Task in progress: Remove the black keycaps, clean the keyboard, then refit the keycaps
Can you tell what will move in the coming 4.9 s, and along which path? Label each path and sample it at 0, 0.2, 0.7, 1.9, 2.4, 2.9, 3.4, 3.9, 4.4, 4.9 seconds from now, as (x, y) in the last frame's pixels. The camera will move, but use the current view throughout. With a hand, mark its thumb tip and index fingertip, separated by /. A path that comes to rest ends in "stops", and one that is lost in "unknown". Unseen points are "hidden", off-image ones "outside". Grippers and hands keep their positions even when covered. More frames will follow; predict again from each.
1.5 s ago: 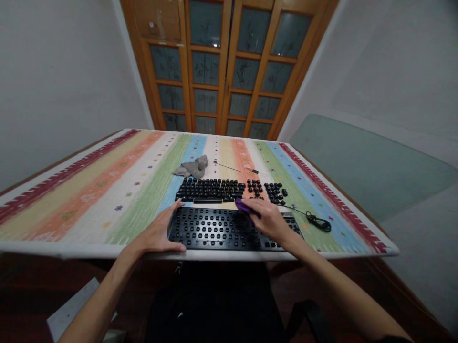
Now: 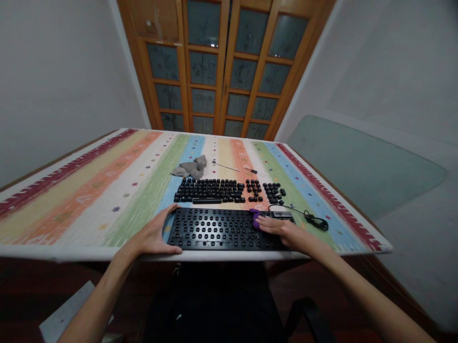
purple cleaning brush: (258, 219) (260, 219) (272, 215) (214, 225) (251, 225) (165, 225) (188, 244) (234, 240) (247, 222) (231, 213)
left hand: (178, 248)/(178, 204) (178, 248)/(177, 204) (179, 248)/(178, 204) (178, 249)/(177, 205) (177, 247)/(176, 205) (175, 247)/(176, 205) (176, 249)/(177, 204) (177, 248)/(177, 204) (193, 243)/(196, 240) (193, 241)/(197, 243)
right hand: (285, 237)/(251, 228) (290, 234)/(259, 228) (283, 215)/(266, 213) (232, 237)/(218, 235) (276, 233)/(255, 230) (178, 235)/(163, 226) (201, 256)/(193, 248) (256, 255)/(235, 251) (261, 224)/(246, 218) (242, 211)/(229, 207)

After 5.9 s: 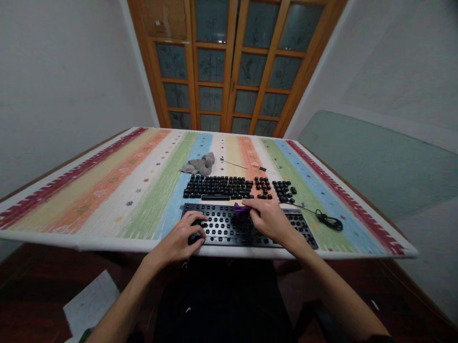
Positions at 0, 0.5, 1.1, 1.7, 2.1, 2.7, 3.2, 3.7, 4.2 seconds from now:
purple cleaning brush: (241, 210) (200, 217) (210, 230) (240, 226) (263, 232) (265, 228) (273, 233) (290, 227) (291, 231)
left hand: (203, 237)/(204, 241) (192, 246)/(191, 207) (191, 245)/(190, 207) (190, 243)/(189, 206) (190, 242)/(189, 206) (197, 241)/(194, 203) stops
right hand: (252, 209)/(240, 208) (210, 219)/(198, 211) (219, 257)/(209, 249) (259, 254)/(239, 249) (291, 252)/(267, 248) (285, 247)/(267, 239) (288, 257)/(266, 246) (309, 244)/(287, 230) (316, 253)/(284, 238)

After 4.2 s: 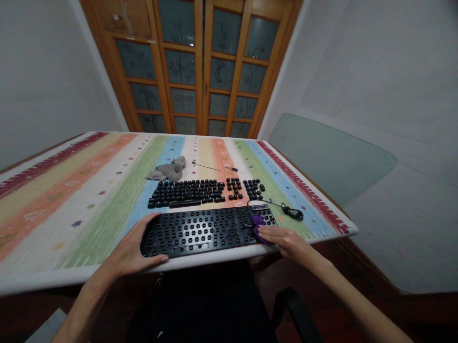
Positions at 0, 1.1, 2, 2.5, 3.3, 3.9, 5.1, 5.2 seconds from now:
purple cleaning brush: (260, 229) (268, 229) (267, 215) (252, 210) (268, 217) (255, 217) (268, 231) (268, 231)
right hand: (282, 245)/(254, 237) (286, 252)/(260, 239) (291, 227)/(271, 219) (267, 226)/(246, 217) (288, 232)/(269, 225) (275, 238)/(251, 229) (270, 247)/(252, 237) (270, 249)/(251, 240)

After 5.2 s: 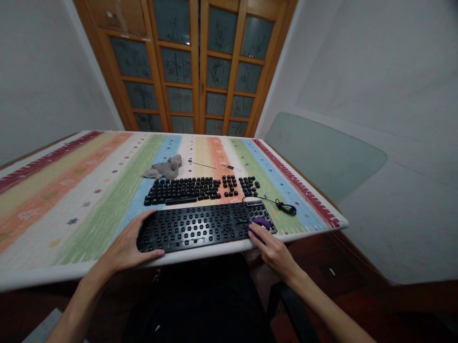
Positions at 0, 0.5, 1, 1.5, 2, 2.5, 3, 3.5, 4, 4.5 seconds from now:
purple cleaning brush: (262, 225) (256, 225) (272, 216) (265, 215) (264, 199) (186, 185) (184, 152) (187, 167) stops
left hand: (160, 248)/(155, 211) (160, 248)/(155, 210) (160, 248)/(155, 211) (160, 249)/(154, 211) (162, 247)/(157, 210) (184, 189)/(187, 184) (179, 155)/(182, 154) (168, 165)/(173, 166) (159, 182)/(161, 183) (158, 181)/(161, 181)
right hand: (263, 242)/(245, 234) (266, 240)/(249, 230) (283, 223)/(269, 214) (283, 228)/(258, 221) (275, 199)/(262, 195) (189, 186)/(186, 184) (204, 183)/(201, 183) (212, 192)/(210, 194) (215, 248)/(210, 212) (240, 240)/(239, 207)

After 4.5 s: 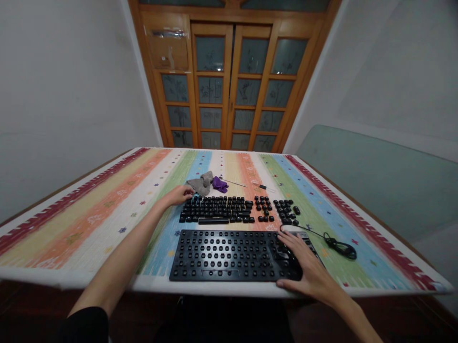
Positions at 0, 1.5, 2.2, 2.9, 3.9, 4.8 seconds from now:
black keycap: (191, 195) (183, 229) stops
black keycap: (196, 198) (196, 198) (196, 198) (196, 198) (196, 198) (194, 228)
left hand: (193, 197)/(194, 196) (181, 231)/(185, 229) (182, 233)/(186, 232) (181, 233)/(187, 233) (181, 233)/(186, 237) (181, 233)/(186, 232)
right hand: (280, 279)/(277, 237) (278, 271)/(274, 233) (219, 224)/(216, 213) (198, 197)/(196, 196) (196, 197)/(197, 199) (195, 227)/(195, 228)

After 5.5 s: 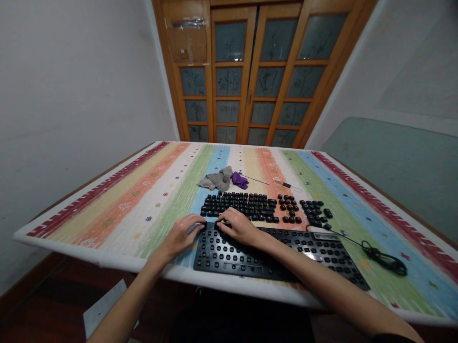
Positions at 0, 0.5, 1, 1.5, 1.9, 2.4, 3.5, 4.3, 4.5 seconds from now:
left hand: (203, 226)/(207, 225) (204, 227)/(209, 226) (203, 227)/(208, 228) (200, 225)/(205, 230) (202, 226)/(206, 229) (203, 224)/(206, 224) (200, 225)/(206, 230) (212, 197)/(212, 198) (220, 192)/(222, 192)
right hand: (218, 225)/(218, 225) (216, 229)/(217, 226) (216, 228)/(218, 227) (215, 230)/(218, 228) (216, 229)/(223, 233) (215, 230)/(224, 234) (216, 230)/(225, 234) (223, 205)/(221, 208) (229, 193)/(226, 193)

